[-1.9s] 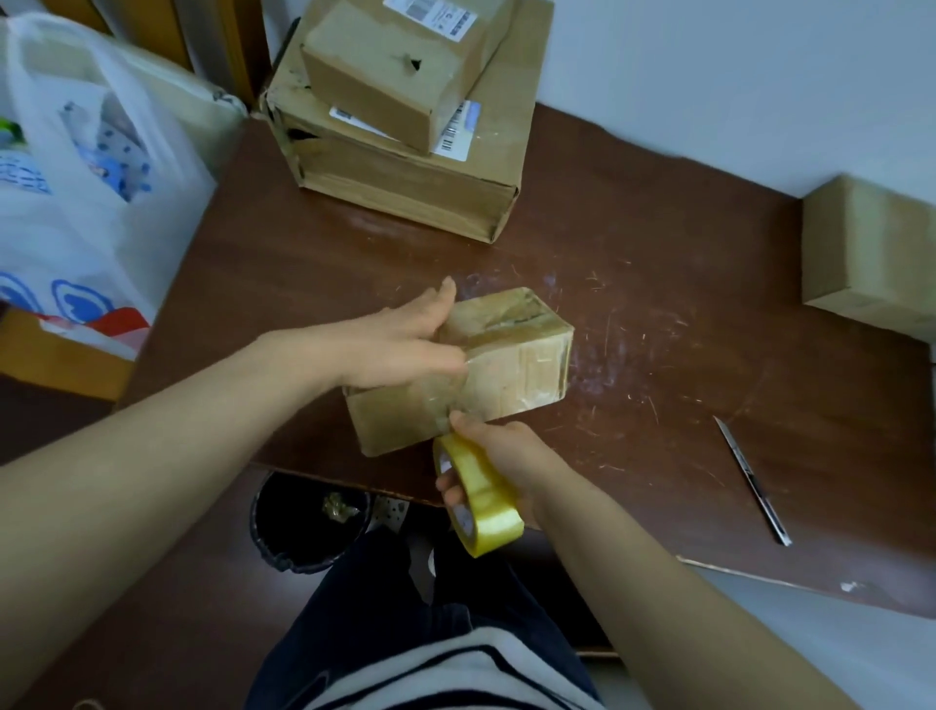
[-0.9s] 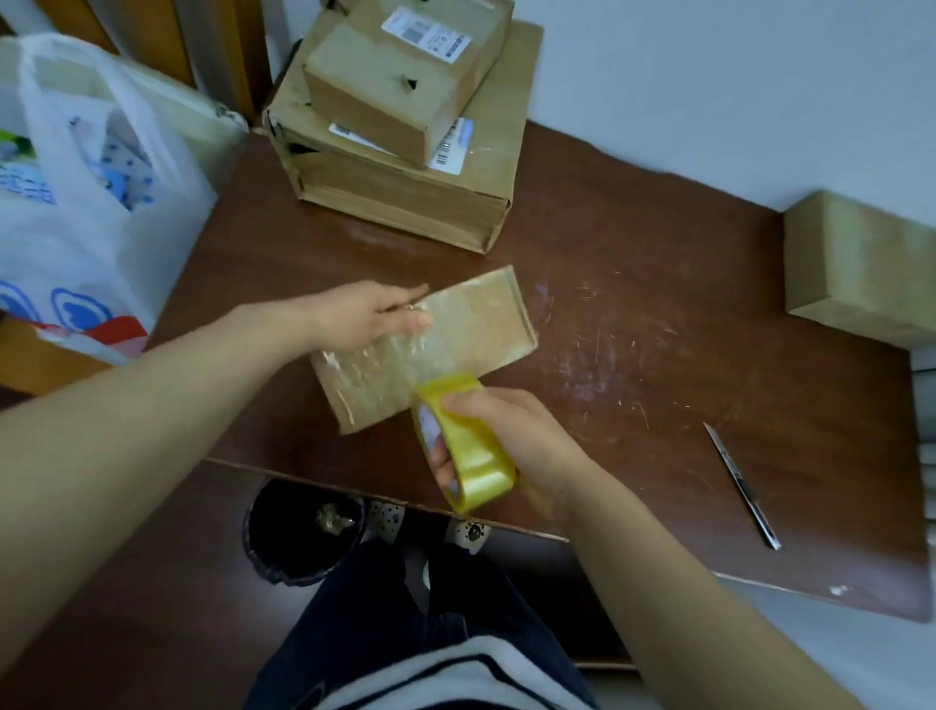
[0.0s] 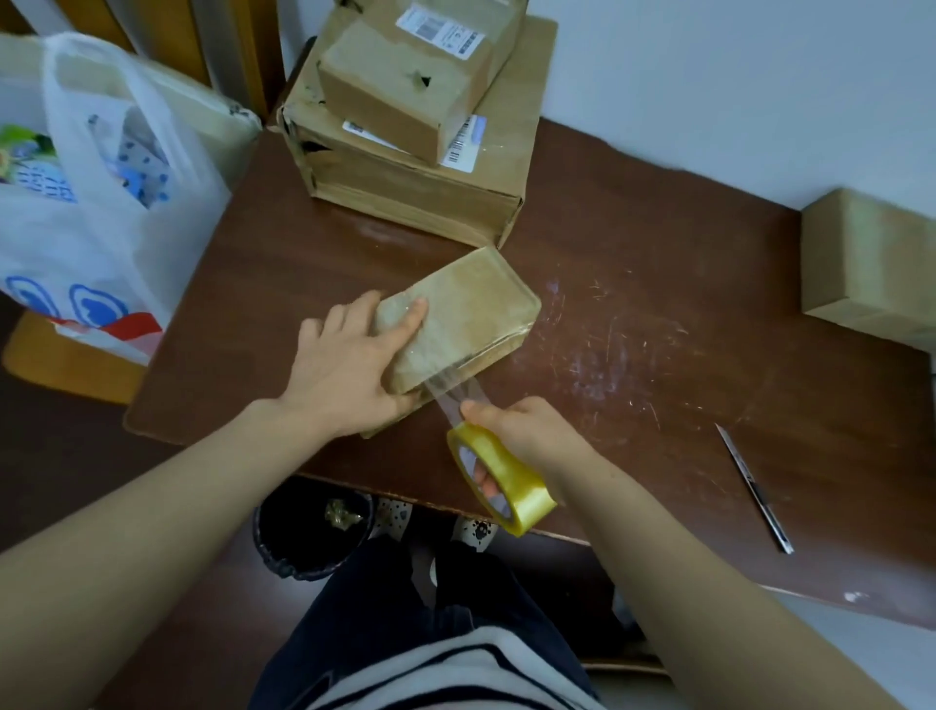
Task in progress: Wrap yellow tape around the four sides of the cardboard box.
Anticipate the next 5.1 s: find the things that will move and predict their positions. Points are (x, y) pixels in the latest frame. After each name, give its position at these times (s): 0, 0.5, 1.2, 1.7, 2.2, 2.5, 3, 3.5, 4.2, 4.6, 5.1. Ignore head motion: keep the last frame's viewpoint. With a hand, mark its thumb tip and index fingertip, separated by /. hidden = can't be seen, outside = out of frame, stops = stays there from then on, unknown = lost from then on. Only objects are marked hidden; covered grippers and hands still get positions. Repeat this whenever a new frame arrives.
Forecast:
small oblong taped cardboard box: (436, 334) (435, 334) (437, 320) (423, 308) stops
yellow tape roll: (499, 477) (487, 480) (455, 457) (445, 452) (439, 443) (435, 439) (429, 432) (408, 425) (404, 446) stops
silver utility knife: (755, 489) (755, 489) (755, 489) (755, 489) (756, 488) (756, 487) (555, 329) (426, 311) (461, 351) (458, 355) (450, 363)
left hand: (425, 398)/(421, 289) (461, 377)/(423, 296) (462, 367)/(450, 285) (455, 383)/(459, 404) unknown
right hand: (460, 409)/(472, 455) (441, 414)/(459, 432) (440, 421)/(429, 434) (437, 402)/(438, 426) unknown

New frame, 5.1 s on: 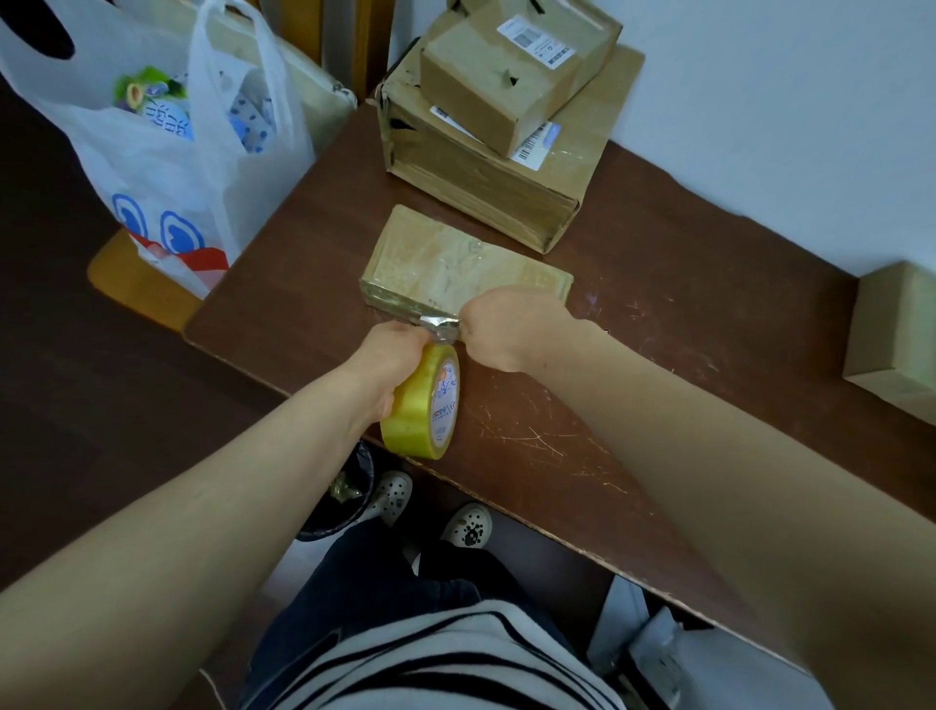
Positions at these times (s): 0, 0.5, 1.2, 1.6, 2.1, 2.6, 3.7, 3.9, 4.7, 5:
yellow tape roll: (421, 400) (404, 400) (396, 425) (403, 427) (377, 431) (451, 415) (580, 413) (587, 414) (601, 401) (611, 401)
silver utility knife: (483, 324) (501, 314) (622, 408) (630, 427) (639, 450) stops
left hand: (438, 334)/(442, 340) (429, 328)/(435, 332) (437, 363)/(441, 369) (443, 364)/(448, 371) (415, 362)/(417, 368) (484, 344)/(484, 352) (609, 337)/(607, 369) (618, 343)/(616, 370) (634, 370)/(641, 331) (646, 371)/(651, 327)
right hand: (475, 322)/(484, 339) (461, 322)/(469, 336) (598, 397)/(607, 395) (569, 319)/(572, 312) (437, 302)/(434, 235) (495, 341)/(496, 362) (634, 337)/(643, 352) (645, 349)/(690, 313) (664, 363)/(662, 333) (681, 352)/(693, 326)

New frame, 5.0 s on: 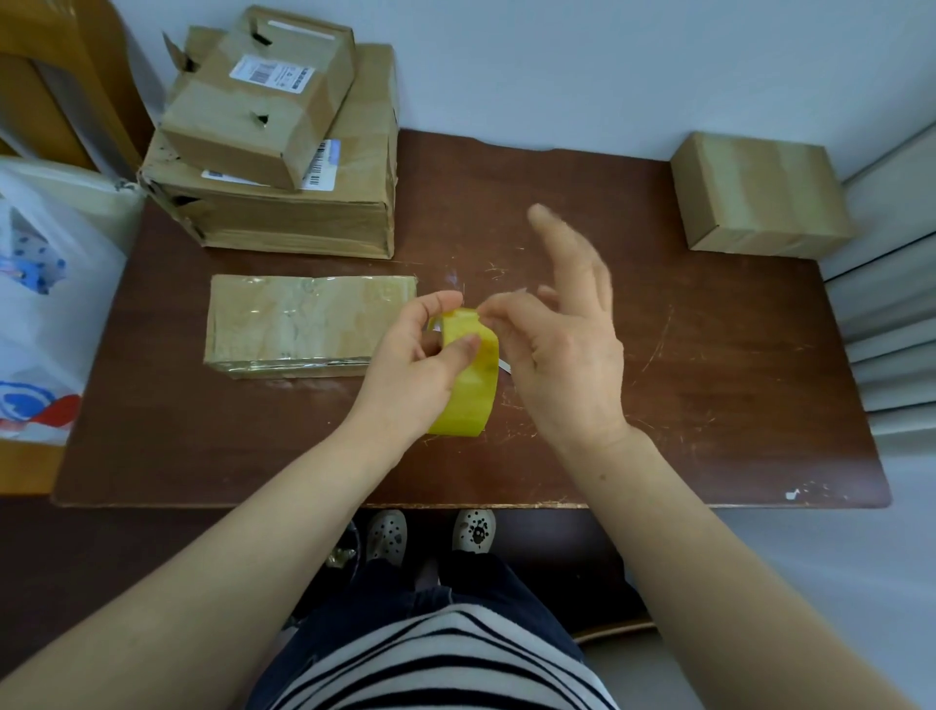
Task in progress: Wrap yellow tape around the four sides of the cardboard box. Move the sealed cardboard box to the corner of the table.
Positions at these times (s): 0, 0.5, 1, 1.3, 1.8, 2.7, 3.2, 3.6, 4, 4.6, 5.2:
small oblong taped cardboard box: (310, 325) (310, 325) (310, 325) (310, 325) (319, 323) (401, 315) (603, 231) (749, 201) (737, 172) (717, 170) (746, 161)
yellow tape roll: (464, 372) (500, 368) (647, 349) (654, 338) stops
left hand: (479, 333)/(468, 292) (511, 335)/(506, 294) (531, 329)/(502, 283) (363, 322)/(331, 280) (338, 328)/(281, 288) (307, 267)/(294, 266) (615, 231)/(536, 143) (852, 146)/(755, 101) (772, 169)/(752, 78) (750, 156)/(763, 102) (632, 158)/(603, 109)
right hand: (489, 305)/(491, 278) (564, 277)/(558, 263) (637, 380)/(630, 364) (588, 344)/(610, 293) (387, 364)/(348, 261) (464, 302)/(446, 271) (770, 190)/(690, 222) outside/(875, 176) (898, 179)/(884, 140) (887, 134)/(870, 143) (721, 138)/(719, 113)

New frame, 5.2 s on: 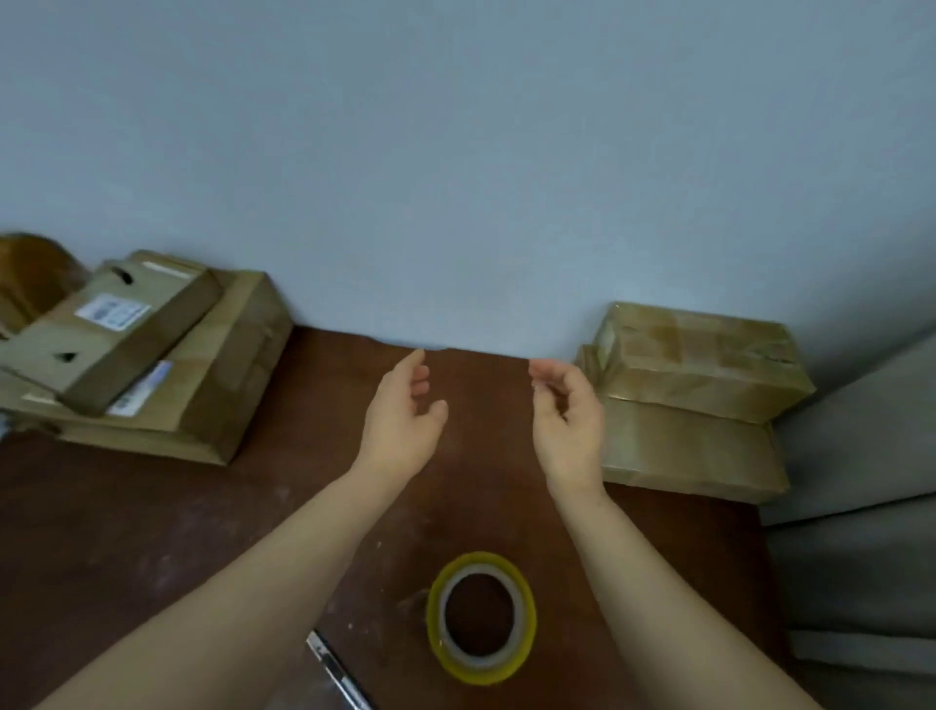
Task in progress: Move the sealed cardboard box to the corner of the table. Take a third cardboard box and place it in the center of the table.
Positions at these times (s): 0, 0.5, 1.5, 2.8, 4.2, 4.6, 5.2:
flat cardboard box with barcode label and holes: (105, 331) (105, 331) outside (75, 596) (31, 609) (78, 599) (72, 600)
left hand: (440, 401)/(416, 348) (38, 373)/(14, 323) outside (134, 638)/(94, 529) (75, 675)/(31, 533) outside (6, 708)/outside
right hand: (540, 387)/(528, 365) (182, 381)/(163, 366) outside (153, 570)/(137, 518) (145, 608)/(141, 541) (35, 681)/(23, 604) (37, 685)/outside

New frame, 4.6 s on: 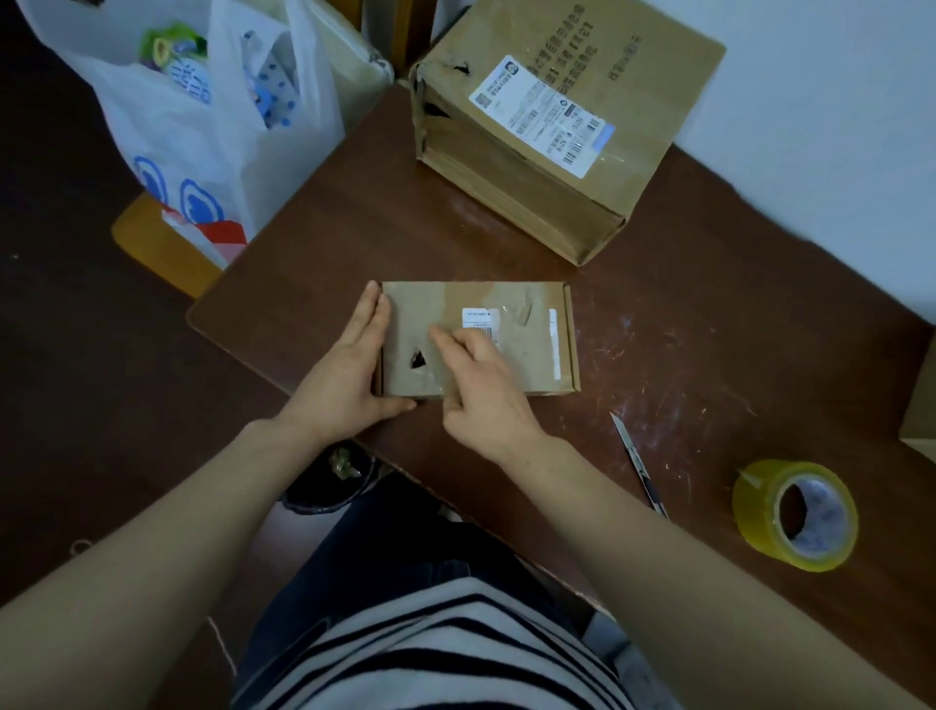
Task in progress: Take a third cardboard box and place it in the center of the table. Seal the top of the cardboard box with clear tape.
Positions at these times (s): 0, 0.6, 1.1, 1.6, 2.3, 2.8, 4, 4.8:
yellow tape roll: (796, 514) (796, 514) (796, 514) (796, 514) (796, 514) (796, 514) (861, 520) (823, 522)
left hand: (411, 409)/(380, 290) (414, 402)/(382, 287) (412, 403)/(382, 287) (411, 403)/(381, 287) (478, 396)/(454, 299) (471, 388)/(468, 306) (875, 513)/(931, 455) (828, 367)/(844, 378)
right hand: (449, 395)/(434, 322) (448, 398)/(412, 341) (458, 412)/(420, 350) (452, 416)/(421, 351) (500, 333)/(534, 288) (539, 365)/(547, 320) (846, 553)/(863, 533) (865, 468)/(836, 501)

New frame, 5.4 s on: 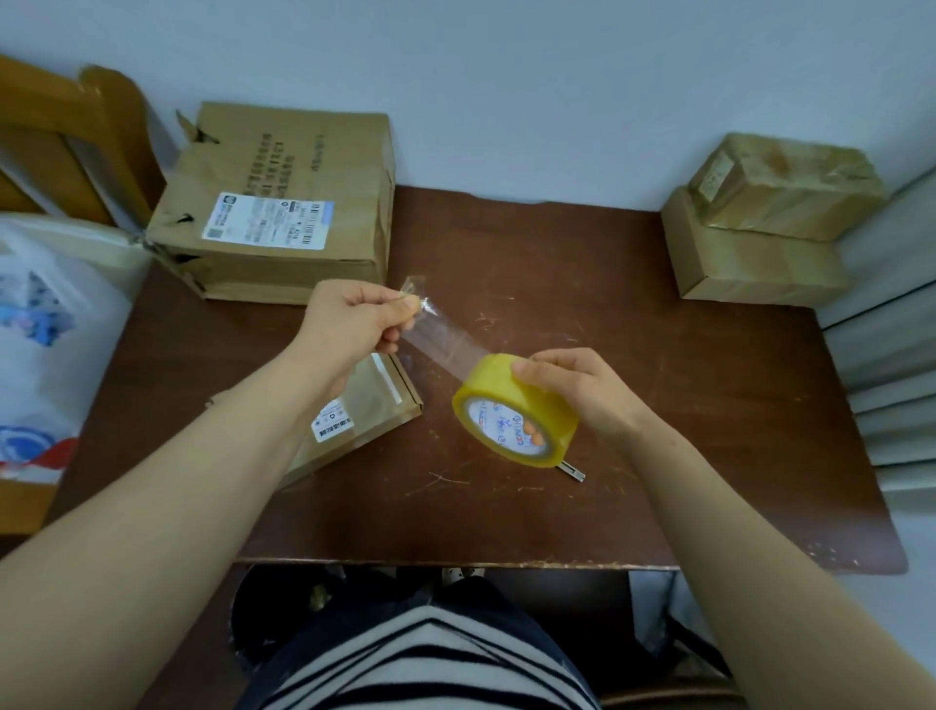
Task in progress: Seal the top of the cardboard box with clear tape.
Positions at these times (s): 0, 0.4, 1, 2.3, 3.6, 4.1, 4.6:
yellow tape roll: (515, 410) (610, 419) (639, 391) (648, 390) stops
silver utility knife: (569, 470) (569, 470) (569, 470) (569, 470) (568, 394) (551, 430) hidden
strip of clear tape: (442, 337) (510, 353) (533, 369) (511, 374) (508, 372) (451, 332) (413, 374)
left hand: (417, 301)/(419, 307) (453, 312)/(452, 317) (474, 347)/(475, 348) (474, 357)/(471, 358) (475, 356)/(476, 352) (450, 326)/(449, 326) (407, 356)/(417, 366)
right hand: (505, 360)/(511, 392) (590, 356)/(621, 403) (596, 369)/(636, 384) (556, 401)/(555, 396) (562, 408)/(558, 408) (535, 437)/(534, 431) (468, 344)/(454, 352)

